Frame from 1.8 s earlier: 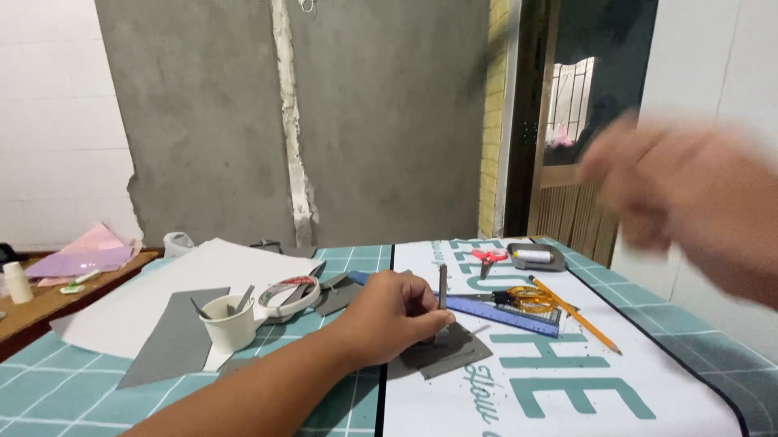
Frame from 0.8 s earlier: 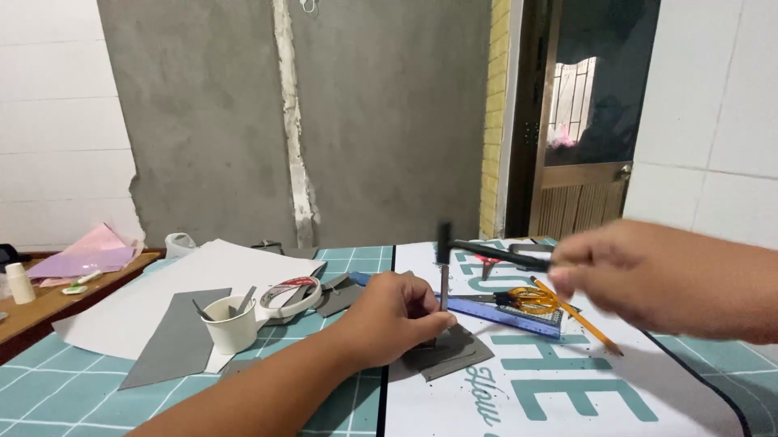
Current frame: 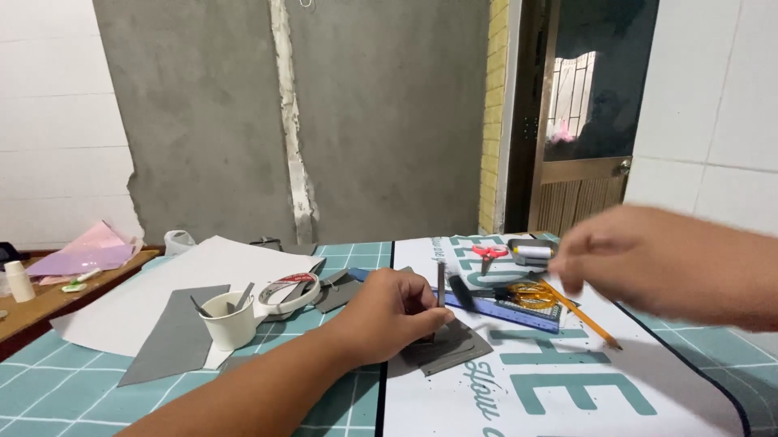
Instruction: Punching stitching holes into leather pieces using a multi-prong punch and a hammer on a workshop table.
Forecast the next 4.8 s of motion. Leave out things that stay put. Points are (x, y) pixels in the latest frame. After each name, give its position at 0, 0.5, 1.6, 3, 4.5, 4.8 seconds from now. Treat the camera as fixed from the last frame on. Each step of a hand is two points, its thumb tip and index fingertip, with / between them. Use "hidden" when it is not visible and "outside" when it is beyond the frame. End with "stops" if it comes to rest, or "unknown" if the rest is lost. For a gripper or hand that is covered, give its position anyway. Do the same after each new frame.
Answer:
small black hammer: (498, 284) (493, 241) hidden (501, 222) (489, 229) (515, 171)
right hand: (572, 229)/(564, 263) (586, 226)/(573, 254) (658, 136)/(610, 150) (579, 233)/(602, 261) (585, 253)/(601, 287) (615, 196)/(606, 250)

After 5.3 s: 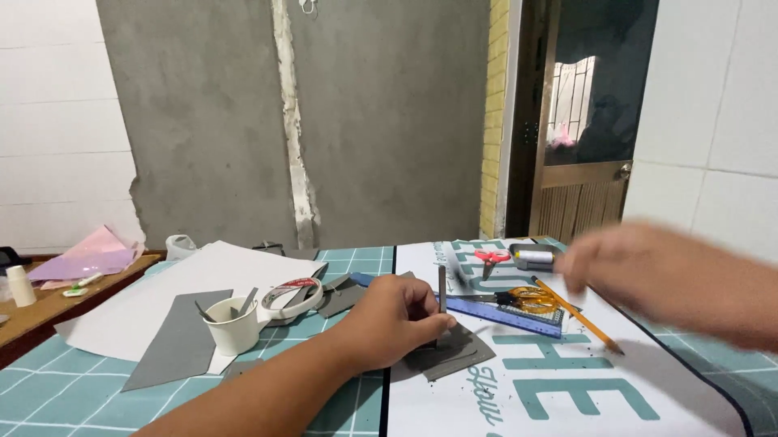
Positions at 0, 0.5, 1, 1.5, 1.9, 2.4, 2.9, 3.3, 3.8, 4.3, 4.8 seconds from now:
small black hammer: (504, 267) (708, 61) (768, 38) (651, 86) (479, 265) (483, 280) (484, 281) (483, 282) (476, 282) (461, 276) (479, 231)
metal multi-prong punch: (442, 300) (443, 301) (444, 297) (450, 296) (443, 298) (443, 298) (436, 293) (432, 285) (416, 271) (425, 284) (426, 284)
small gray leather piece: (436, 348) (436, 348) (436, 348) (436, 348) (436, 348) (438, 343) (435, 338) (434, 330) (424, 317) (422, 327) (422, 328)
gray leather backing pad: (456, 361) (456, 361) (456, 361) (456, 361) (456, 361) (456, 357) (453, 354) (447, 354) (432, 345) stops
left hand: (454, 319)/(428, 329) (453, 320)/(428, 330) (454, 319)/(430, 329) (456, 317)/(429, 326) (456, 321)/(442, 318) (458, 312)/(452, 314) (447, 294)/(446, 305) (440, 281)/(437, 296) (424, 263)/(416, 284) (434, 284)/(429, 300) (433, 290)/(430, 301)
right hand: (567, 261)/(582, 302) (668, 186)/(636, 202) (652, 150)/(656, 204) (632, 140)/(629, 180) (504, 289)/(517, 323) (488, 350)/(520, 335) (487, 342)/(517, 337) (476, 337)/(514, 336) (471, 350)/(506, 330) (458, 329)/(496, 316) (524, 245)/(526, 290)

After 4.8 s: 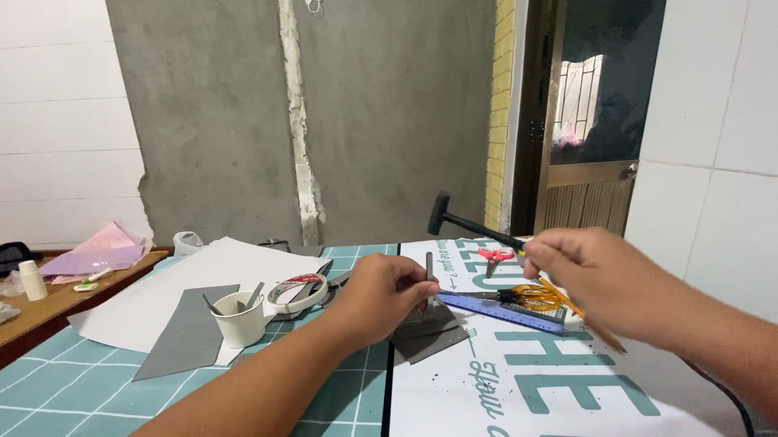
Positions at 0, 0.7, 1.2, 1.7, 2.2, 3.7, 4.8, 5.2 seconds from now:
small black hammer: (481, 229) (489, 211) (615, 71) (685, 25) (696, 23) hidden hidden (489, 256)
left hand: (436, 288)/(432, 300) (436, 291)/(430, 303) (438, 291)/(426, 305) (437, 291)/(423, 304) stops
right hand: (526, 244)/(529, 288) (542, 221)/(550, 265) (593, 159)/(575, 192) (590, 176)/(576, 170) (597, 132)/(590, 169) (589, 183)/(559, 183) (596, 178)/(579, 188) (520, 274)/(563, 312)

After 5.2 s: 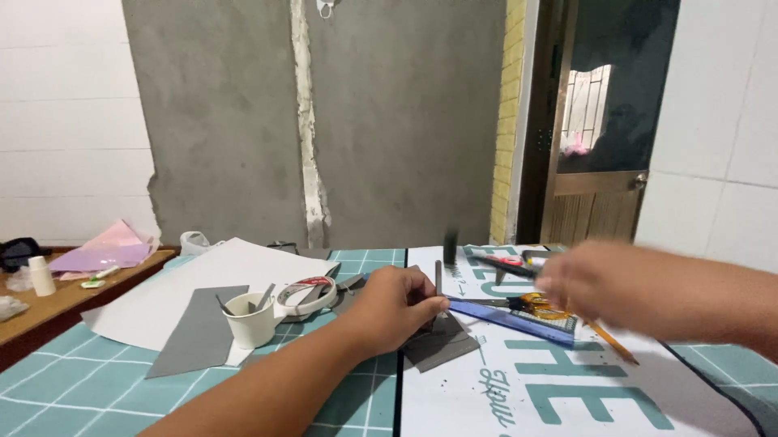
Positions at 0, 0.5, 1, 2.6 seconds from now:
small black hammer: (498, 263) (507, 276) (494, 238) (541, 134)
right hand: (529, 282)/(573, 322) (527, 283)/(582, 315) (558, 276)/(557, 315) (579, 189)/(573, 234)

